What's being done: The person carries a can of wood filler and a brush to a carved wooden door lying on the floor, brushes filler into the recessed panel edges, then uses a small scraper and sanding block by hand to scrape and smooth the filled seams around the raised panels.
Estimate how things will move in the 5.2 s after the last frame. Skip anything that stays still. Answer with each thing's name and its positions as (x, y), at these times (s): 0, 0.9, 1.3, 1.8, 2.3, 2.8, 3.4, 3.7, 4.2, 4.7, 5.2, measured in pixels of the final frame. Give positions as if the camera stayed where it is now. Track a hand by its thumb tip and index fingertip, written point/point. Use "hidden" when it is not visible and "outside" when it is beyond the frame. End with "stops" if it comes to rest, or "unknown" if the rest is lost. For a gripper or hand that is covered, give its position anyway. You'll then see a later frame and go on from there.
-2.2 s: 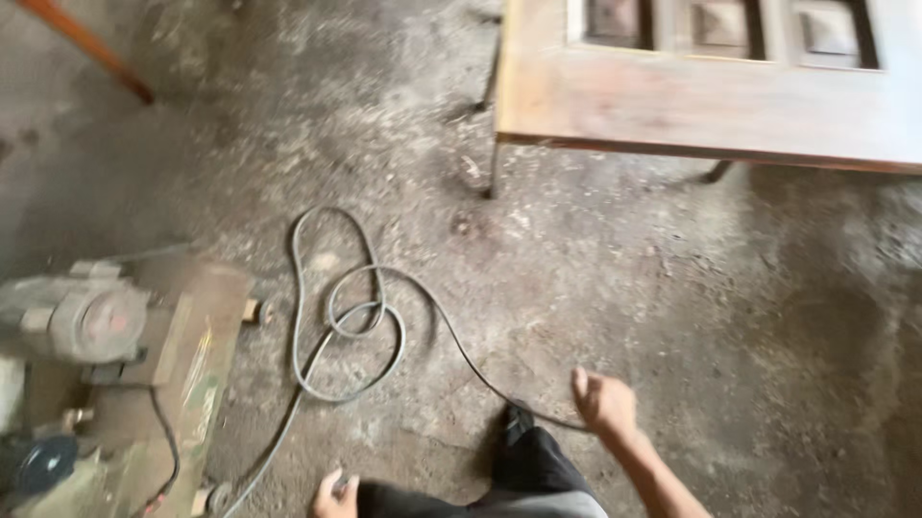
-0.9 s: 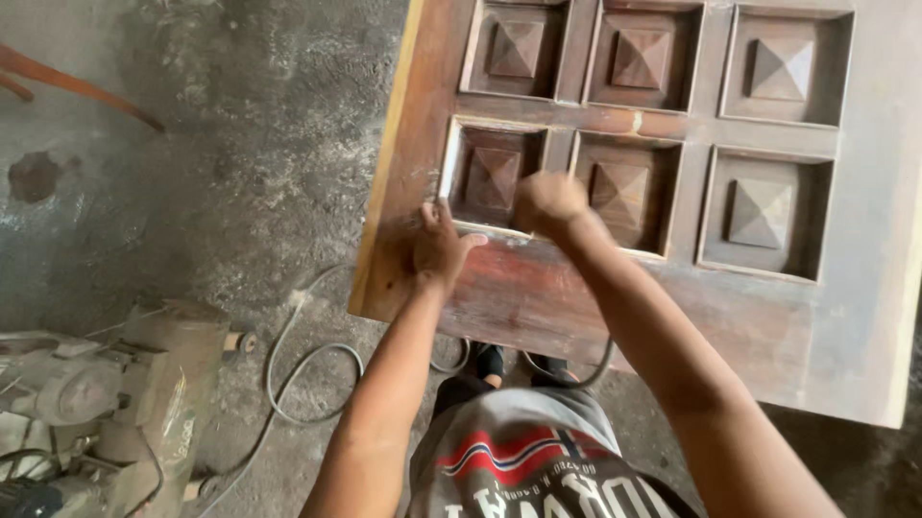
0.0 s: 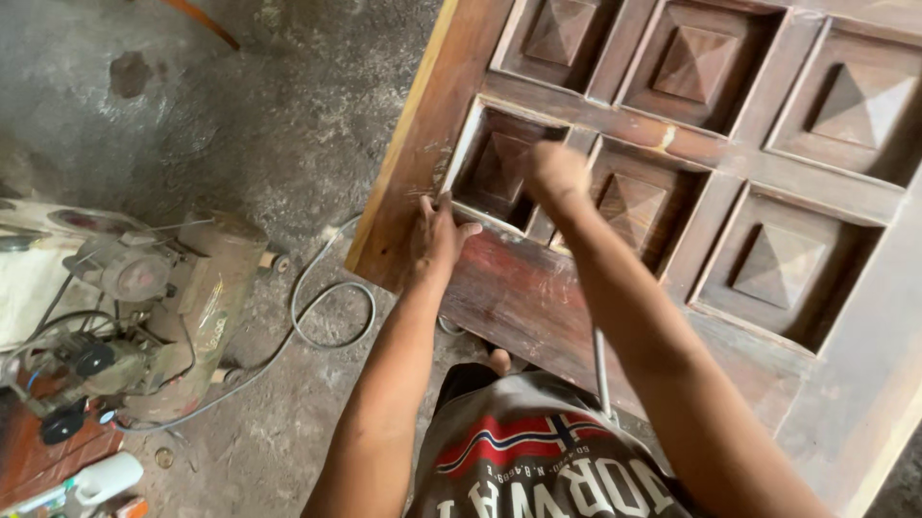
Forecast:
long gray air hose: (317, 253) (312, 257) (230, 324) (184, 349) (149, 359) (186, 371) (196, 411) (338, 241) stops
left hand: (481, 223)/(446, 180) (367, 390)/(352, 371) (281, 464)/(272, 458) (175, 512)/(172, 513) (103, 442)/(95, 447) (149, 416)/(148, 408) outside outside stops
right hand: (528, 164)/(534, 172) (599, 256)/(624, 275) (360, 346)/(389, 350) (213, 369)/(237, 364) (177, 420)/(196, 416) (198, 424)/(211, 426) (208, 441)/(215, 440) outside outside outside outside

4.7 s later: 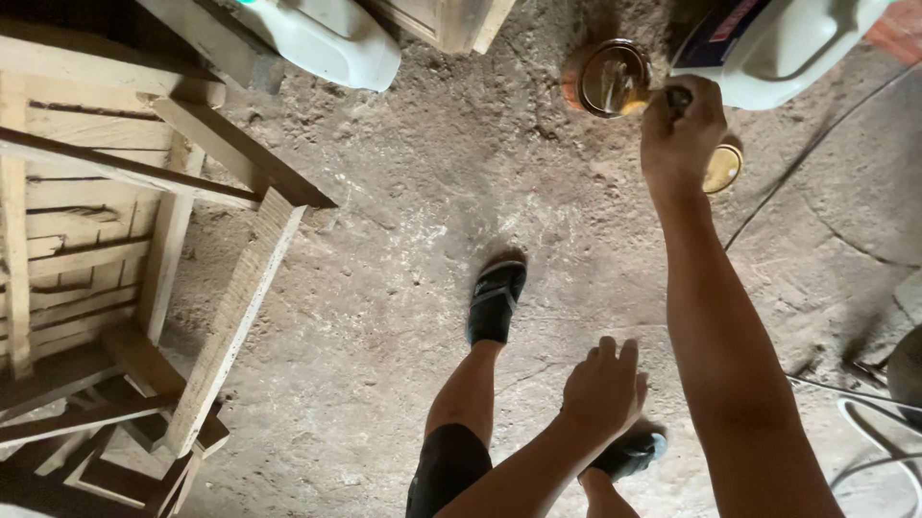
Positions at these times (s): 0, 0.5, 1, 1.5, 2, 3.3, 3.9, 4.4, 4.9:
paintbrush with yellow handle: (634, 96) (642, 95) (658, 138) (723, 389) outside outside outside outside outside
left hand: (645, 378)/(631, 342) (637, 365)/(623, 331) (630, 369)/(615, 339) (592, 438)/(596, 407) outside outside outside outside outside
right hand: (665, 60)/(668, 42) (671, 65)/(675, 56) (704, 135)/(698, 126) (771, 436)/(763, 412) outside outside outside outside outside

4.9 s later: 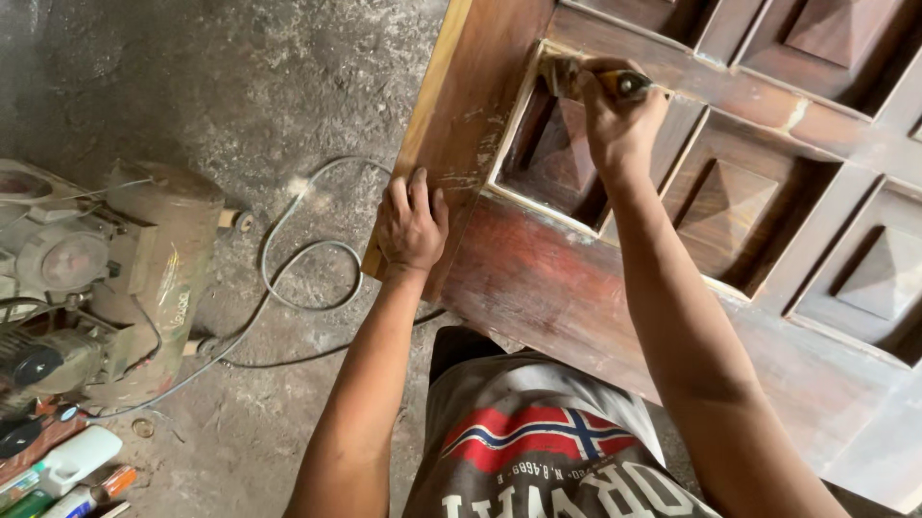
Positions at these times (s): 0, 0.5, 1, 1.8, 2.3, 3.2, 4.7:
paintbrush with yellow handle: (599, 81) (533, 140) (572, 100) (680, 67) (746, 107) (768, 312) (701, 201)
right hand: (581, 90)/(570, 89) (532, 130)/(533, 123) (570, 108)/(573, 92) (704, 80)/(708, 85) (715, 131)/(710, 136) (744, 304)/(737, 297) (698, 208)/(695, 213)

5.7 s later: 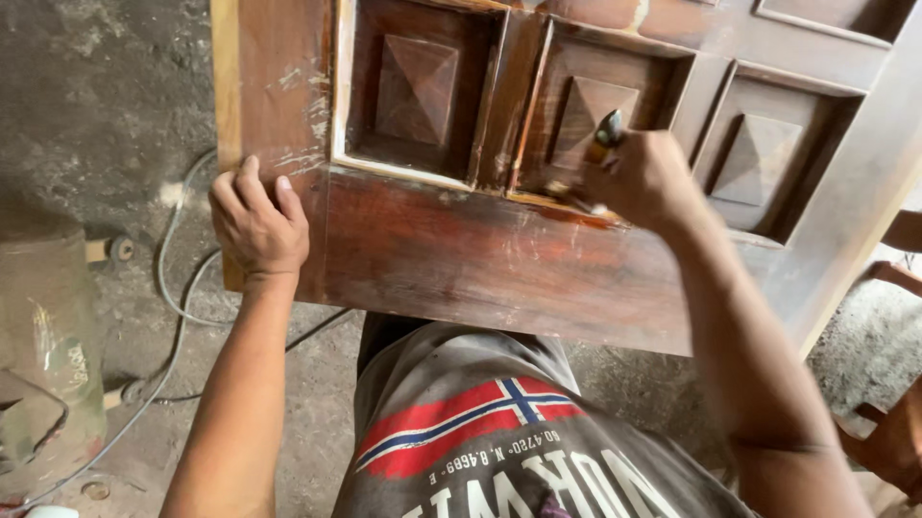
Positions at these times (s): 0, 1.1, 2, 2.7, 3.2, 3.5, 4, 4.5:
paintbrush with yellow handle: (592, 158) (585, 213) (338, 151) (342, 169) outside (389, 115) (467, 137) (417, 168)
left hand: (286, 181)/(252, 160) (290, 174)/(256, 155) (287, 162)/(264, 145) (285, 170)/(261, 147) stops
right hand: (593, 162)/(607, 182) (568, 211)/(580, 208) (329, 141)/(343, 137) (349, 112)/(340, 116) (405, 19)/(399, 39) (384, 114)/(386, 115) (444, 144)/(458, 142) (417, 163)/(412, 154)

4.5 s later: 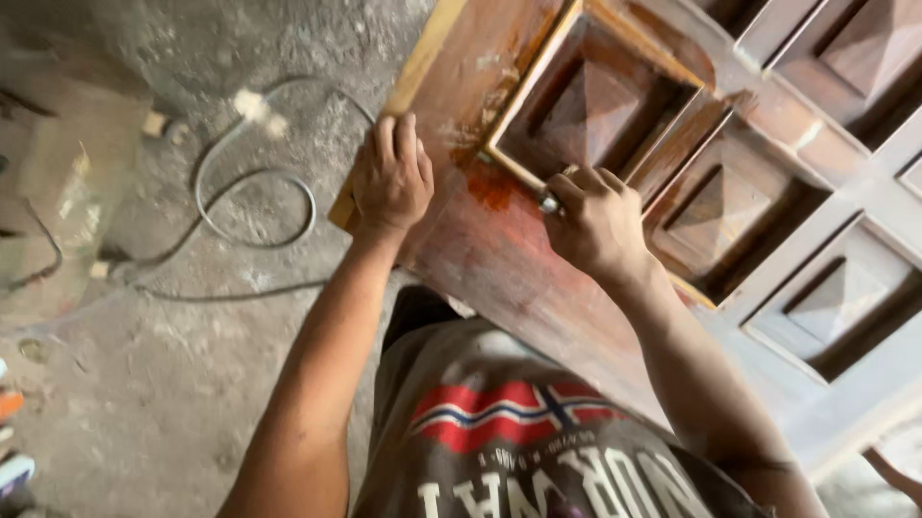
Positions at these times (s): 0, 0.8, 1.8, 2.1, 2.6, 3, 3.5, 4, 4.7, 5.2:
paintbrush with yellow handle: (556, 194) (623, 180) (578, 53) outside outside outside outside (673, 175) (733, 103) (667, 235)
right hand: (558, 190)/(557, 181) (606, 181)/(609, 186) (586, 29)/(587, 47) outside unknown

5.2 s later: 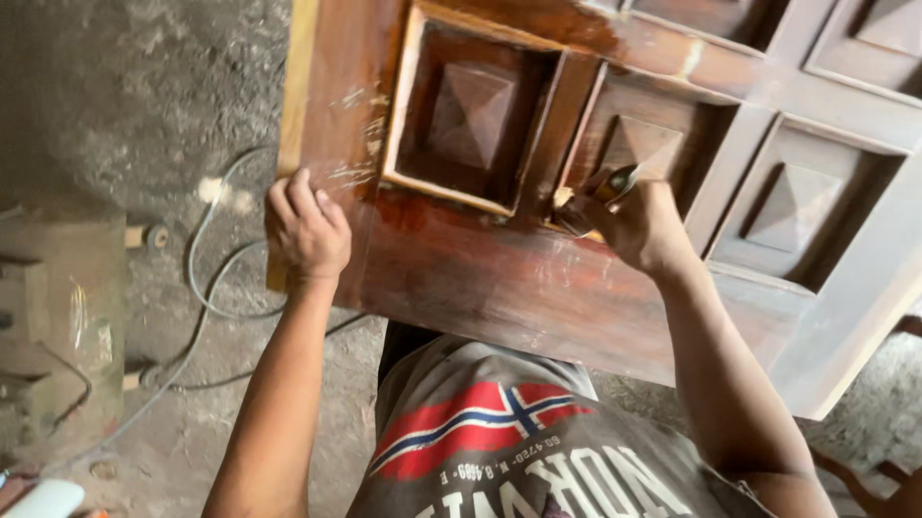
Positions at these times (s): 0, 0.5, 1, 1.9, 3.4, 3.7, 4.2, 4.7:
paintbrush with yellow handle: (591, 199) (627, 170) (509, 241) (654, 211) (631, 175) (566, 192) (513, 179) (447, 104)
right hand: (591, 194)/(598, 189) (614, 168)/(611, 171) (529, 267)/(526, 255) (655, 216)/(670, 234) (599, 175)/(604, 179) (540, 180)/(554, 188) (494, 175)/(503, 177) (433, 114)/(428, 114)

